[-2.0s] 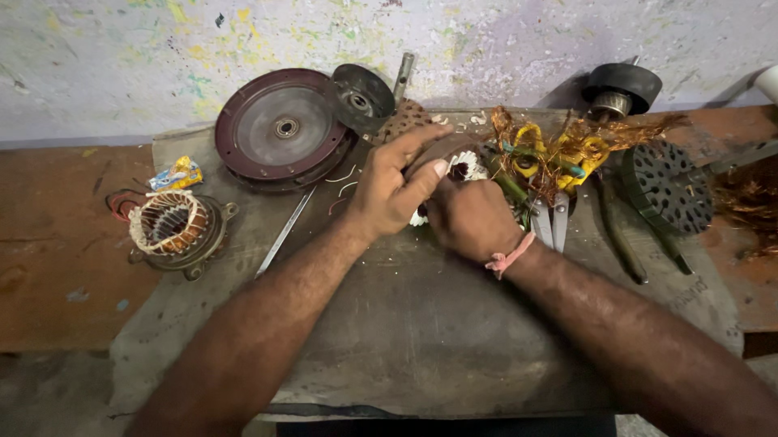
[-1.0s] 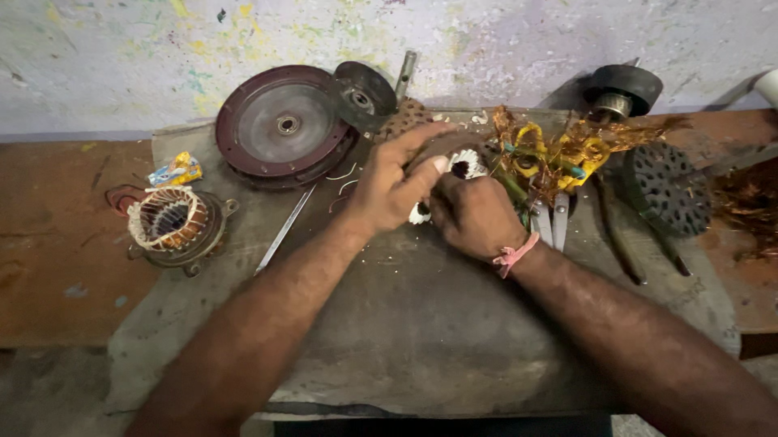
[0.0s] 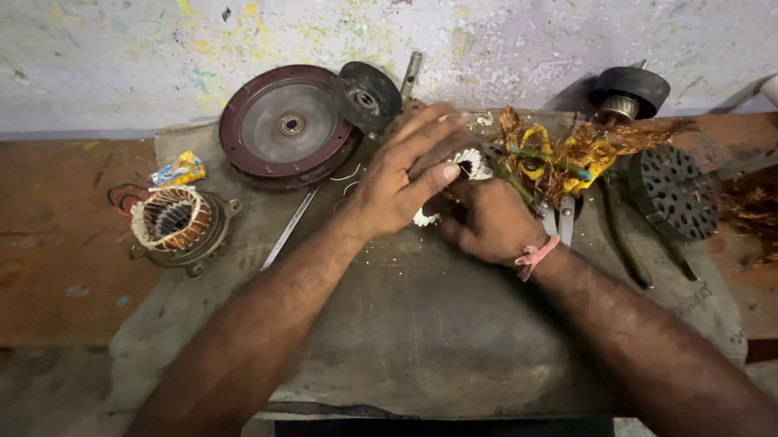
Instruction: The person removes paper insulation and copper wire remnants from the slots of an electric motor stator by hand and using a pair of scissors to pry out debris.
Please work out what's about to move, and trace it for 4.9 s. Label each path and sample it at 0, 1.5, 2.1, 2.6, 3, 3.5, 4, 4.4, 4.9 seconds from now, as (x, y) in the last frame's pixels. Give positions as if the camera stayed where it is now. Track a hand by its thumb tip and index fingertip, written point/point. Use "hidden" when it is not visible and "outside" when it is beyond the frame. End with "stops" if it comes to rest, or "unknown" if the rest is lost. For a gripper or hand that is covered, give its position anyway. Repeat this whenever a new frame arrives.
bundle of copper winding wire: hidden (445, 203) (458, 195) (448, 201) (471, 183) (448, 207) (468, 201) (558, 122) (585, 113)
left hand: (453, 173)/(462, 118) (451, 170)/(464, 128) (453, 173)/(465, 129) (452, 172)/(464, 129) (448, 168)/(459, 127) (451, 170)/(461, 129) (447, 165)/(459, 124) (449, 160)/(456, 119) (421, 134)/(438, 116)
right hand: (445, 224)/(444, 204) (445, 221)/(445, 204) (463, 207)/(471, 194) (443, 216)/(455, 208) (478, 185)/(480, 180) (440, 235)/(441, 209) (477, 232)/(465, 221) (582, 158)/(584, 153) (610, 124)/(631, 88)

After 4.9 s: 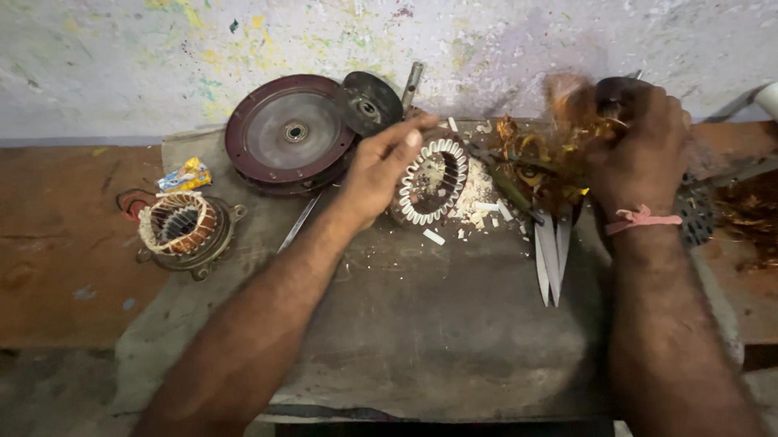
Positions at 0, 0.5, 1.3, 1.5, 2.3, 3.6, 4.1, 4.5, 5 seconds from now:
stator ring with white slot insulation: (432, 181) (429, 179) (421, 192) (421, 188) (406, 146) (412, 193) stops
bundle of copper winding wire: (576, 119) (562, 134) (570, 112) (568, 116) (560, 131) stops
left hand: (417, 138)/(434, 122) (421, 135)/(433, 123) (407, 123)/(419, 140) (410, 131)/(424, 135) (361, 122)/(395, 95) (418, 167)/(429, 145) (420, 173)/(435, 148) stops
right hand: (600, 129)/(620, 94) (538, 145)/(564, 110) (513, 152)/(519, 144) (503, 149)/(517, 138) (506, 162)/(501, 140) (458, 190)/(457, 175) (457, 192)/(458, 176) (460, 193)/(457, 173) (454, 193)/(449, 169)

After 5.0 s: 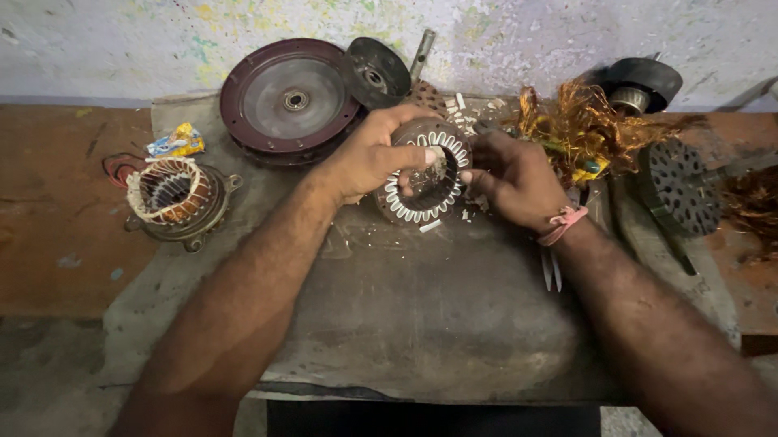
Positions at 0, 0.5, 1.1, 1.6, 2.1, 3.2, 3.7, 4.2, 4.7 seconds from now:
right hand: (465, 177)/(461, 152) (468, 180)/(473, 124) (471, 183)/(472, 131) (474, 177)/(476, 139) (473, 186)/(476, 145) (480, 183)/(483, 168) (476, 188)/(480, 178) stops

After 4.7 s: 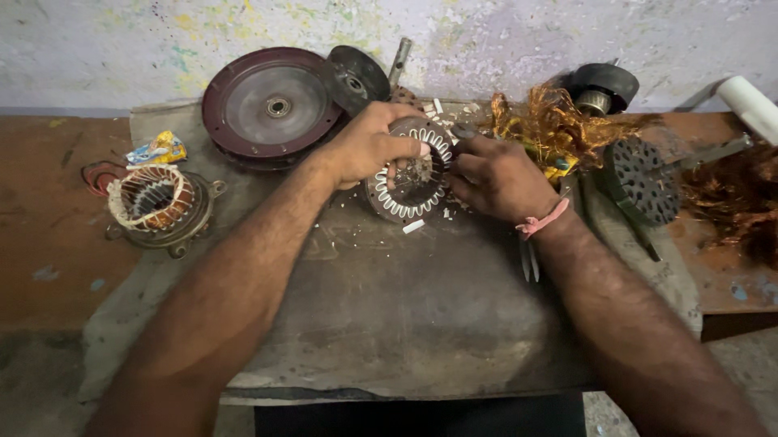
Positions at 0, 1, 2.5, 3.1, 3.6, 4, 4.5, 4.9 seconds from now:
stator ring with white slot insulation: (411, 170) (432, 156) (411, 153) stops
left hand: (423, 153)/(429, 130) (430, 119)/(419, 117) (396, 136)/(400, 141) (401, 139)/(403, 140) (394, 132)/(399, 139) stops
right hand: (453, 183)/(458, 174) (440, 190)/(449, 157) (424, 194)/(432, 186) (429, 189)/(441, 180) (446, 210)/(431, 189) (438, 222)/(431, 195) (441, 225)/(427, 200) (441, 221)/(431, 201)

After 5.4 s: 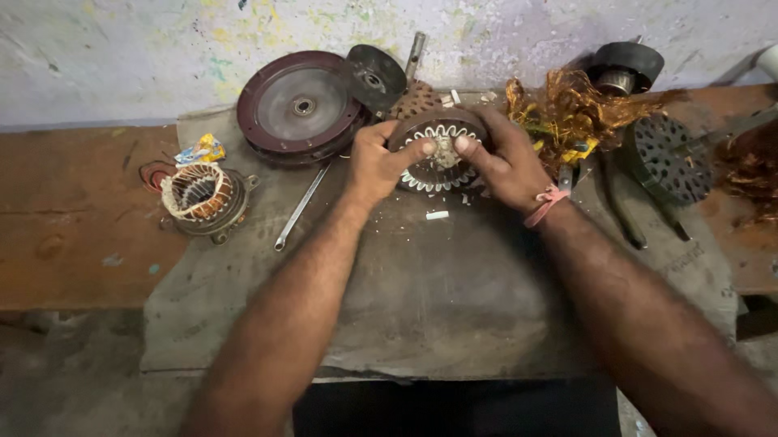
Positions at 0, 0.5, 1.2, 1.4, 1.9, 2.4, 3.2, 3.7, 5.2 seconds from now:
left hand: (432, 145)/(426, 134) (437, 187)/(412, 95) (441, 190)/(409, 96) (437, 190)/(412, 99) (437, 186)/(411, 97) (435, 185)/(410, 95) (434, 189)/(418, 93) (434, 188)/(415, 95) (437, 192)/(410, 99)
right hand: (459, 139)/(468, 99) (472, 129)/(467, 127) (470, 135)/(466, 126) (472, 135)/(468, 128) (478, 133)/(469, 135) (475, 134)/(468, 128) (476, 148)/(460, 126) (474, 147)/(457, 126) (479, 135)/(456, 125)

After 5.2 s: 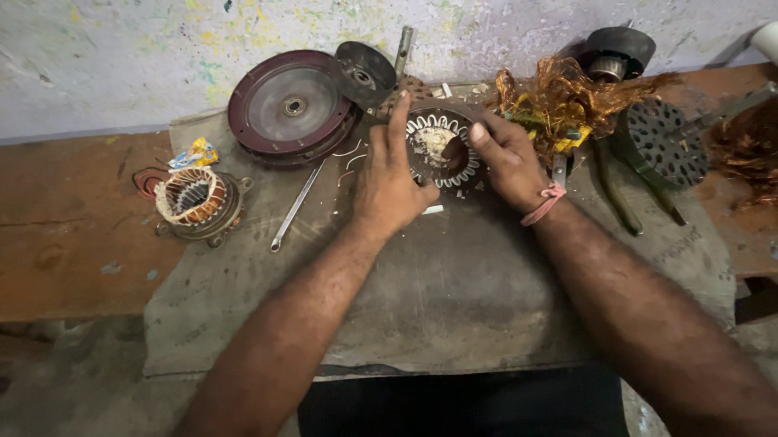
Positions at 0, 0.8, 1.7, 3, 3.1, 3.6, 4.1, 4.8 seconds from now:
stator ring with white slot insulation: (439, 146) (430, 148) (404, 149) (408, 147) (408, 147) (421, 143) (417, 142) (410, 138)
left hand: (433, 188)/(402, 93) (396, 130)/(383, 109) (384, 125)/(390, 104) (386, 133)/(388, 107) (386, 128)/(392, 106) (414, 159)/(417, 138) (409, 162)/(415, 133) (406, 152)/(406, 133)
right hand: (473, 128)/(450, 119) (447, 182)/(437, 160) (427, 196)/(425, 179) (484, 137)/(494, 135) (476, 147)/(484, 139) (442, 177)/(469, 90) (438, 181)/(462, 97) (437, 173)/(461, 124)

